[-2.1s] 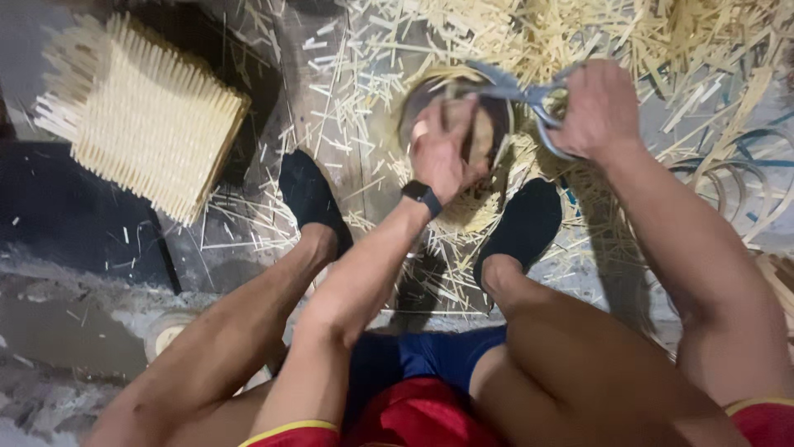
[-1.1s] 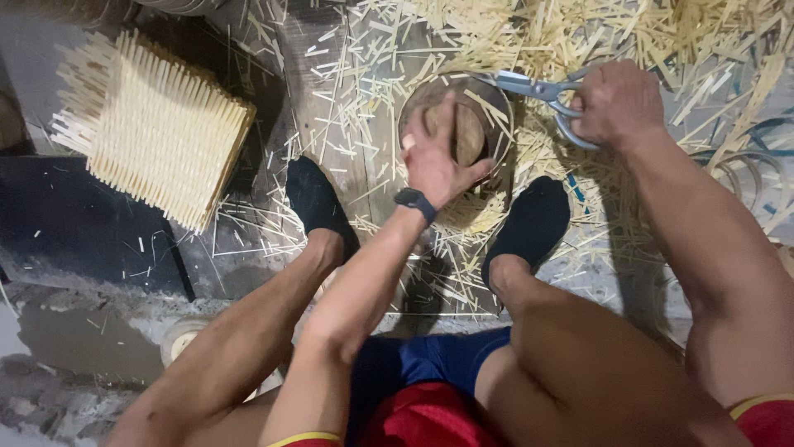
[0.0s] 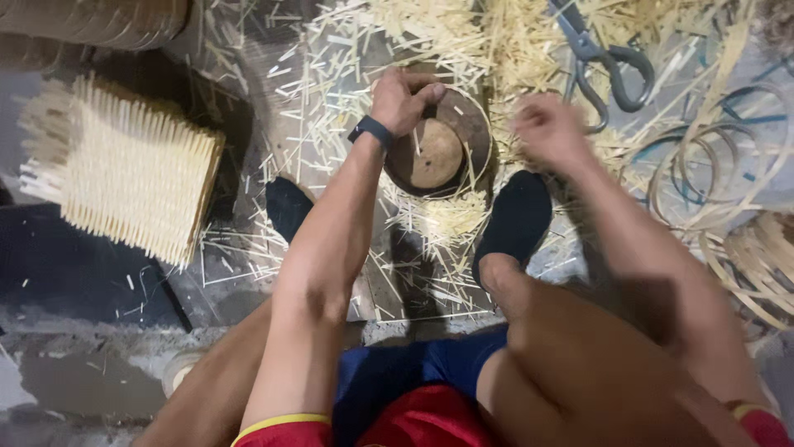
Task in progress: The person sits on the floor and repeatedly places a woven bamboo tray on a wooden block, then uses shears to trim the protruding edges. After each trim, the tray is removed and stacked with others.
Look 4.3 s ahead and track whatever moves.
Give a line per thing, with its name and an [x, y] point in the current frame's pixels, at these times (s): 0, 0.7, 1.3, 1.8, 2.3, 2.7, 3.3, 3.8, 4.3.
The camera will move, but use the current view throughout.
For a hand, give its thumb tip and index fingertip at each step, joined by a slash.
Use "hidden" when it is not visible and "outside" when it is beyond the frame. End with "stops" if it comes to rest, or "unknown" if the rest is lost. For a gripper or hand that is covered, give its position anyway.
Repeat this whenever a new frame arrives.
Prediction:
round wooden block with knob: [434, 144] [433, 146] [433, 134] [439, 145] [530, 138] [592, 107] [582, 113] [583, 107] [442, 112]
round woven bamboo tray: [438, 140] [437, 141] [438, 132] [411, 127] [413, 127] [404, 114] outside outside hidden
left hand: [441, 91]/[435, 82] [385, 132]/[374, 144] [403, 172]/[409, 164] [393, 170]/[387, 145] [353, 91]/[357, 120] [450, 143]/[444, 119] outside outside [238, 20]/outside
right hand: [514, 129]/[520, 111] [489, 160]/[494, 160] [486, 166]/[485, 169] [456, 164]/[479, 120] [550, 131]/[550, 117] [557, 125]/[620, 69] [549, 132]/[604, 68] [556, 122]/[616, 63] [467, 100]/[455, 98]

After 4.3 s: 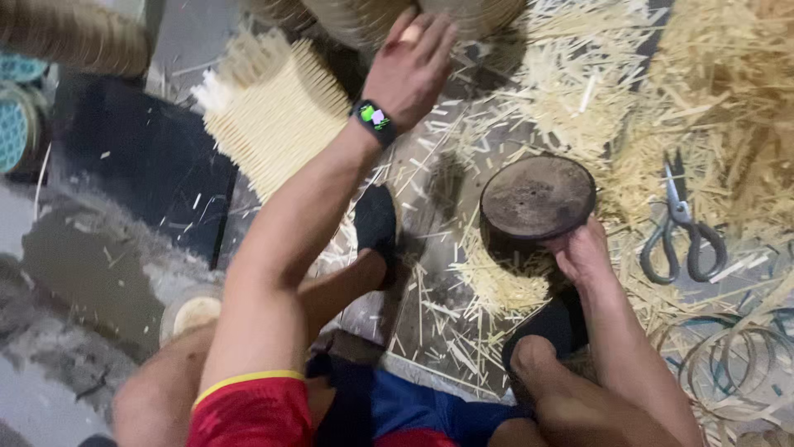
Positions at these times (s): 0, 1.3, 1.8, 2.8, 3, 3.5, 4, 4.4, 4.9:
woven bamboo mat: [275, 122] [533, 216] [506, 209] [520, 239] stops
thin bamboo hoop: hidden hidden hidden [579, 262] [548, 247] [521, 224] stops
left hand: [434, 72]/[445, 25] [482, 211]/[459, 178] [467, 209]/[455, 205] [510, 170]/[523, 189] [502, 175]/[497, 200] [468, 165]/[472, 182] [462, 199]/[458, 185] [466, 202]/[461, 189] [465, 205]/[461, 194]
right hand: [565, 206]/[553, 199] [571, 237]/[579, 230] [572, 235]/[591, 228] [727, 281]/[730, 252] [681, 223]/[653, 243] [591, 216]/[585, 226] [567, 220]/[571, 205] [569, 217]/[576, 214] [569, 227]/[575, 222]

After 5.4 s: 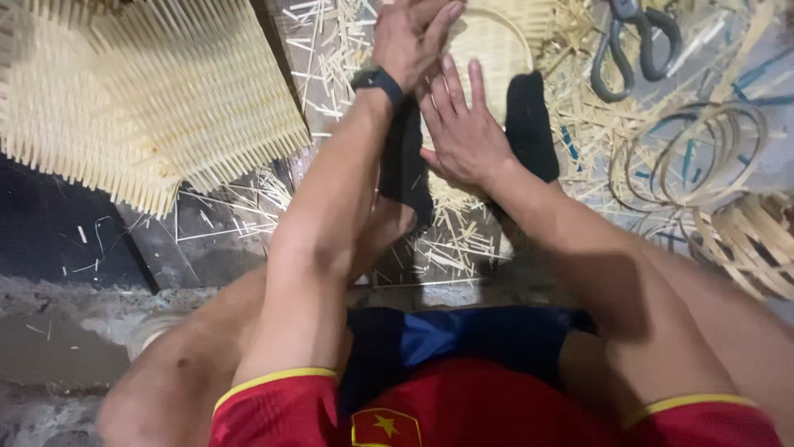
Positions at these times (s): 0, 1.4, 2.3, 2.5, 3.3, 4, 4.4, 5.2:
large metal shears: [628, 22] [628, 22] [608, 66] [596, 59] [540, 64] [539, 51] [541, 43] [534, 44]
woven bamboo mat: [486, 56] [493, 44] [562, 47] [560, 56] [544, 85] [520, 122] outside outside
thin bamboo hoop: [474, 68] [470, 42] [468, 59] [470, 58] [470, 64] [475, 74] [474, 70] [467, 70]
left hand: [455, 10]/outside [470, 30]/outside [494, 113]/[481, 26] [481, 119]/[499, 31] [490, 110]/[481, 29] [471, 131]/[516, 51] [477, 120]/[464, 30] [472, 115]/[454, 30]
right hand: [420, 153]/[426, 84] outside [592, 96]/[619, 80] [573, 91]/[579, 100] [561, 91]/[585, 82] [570, 69]/[585, 62] [574, 61]/[583, 47] [564, 62]/[581, 49]

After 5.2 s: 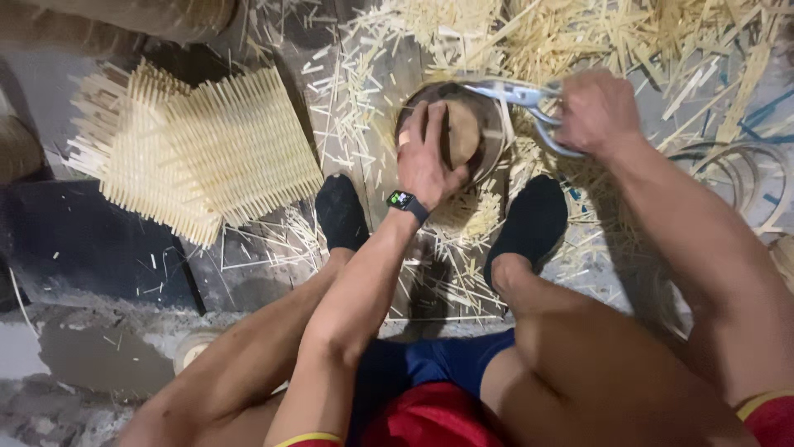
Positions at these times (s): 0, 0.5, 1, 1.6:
large metal shears: [531, 97] [539, 100] [524, 99] [558, 85]
woven bamboo mat: [440, 77] [411, 82] [457, 74] hidden
left hand: [462, 169]/[437, 102] [460, 171]/[450, 97] [477, 166]/[449, 96] [463, 178]/[468, 106]
right hand: [558, 113]/[575, 100] [557, 119]/[579, 100] [552, 121]/[573, 98] [575, 110]/[588, 105]

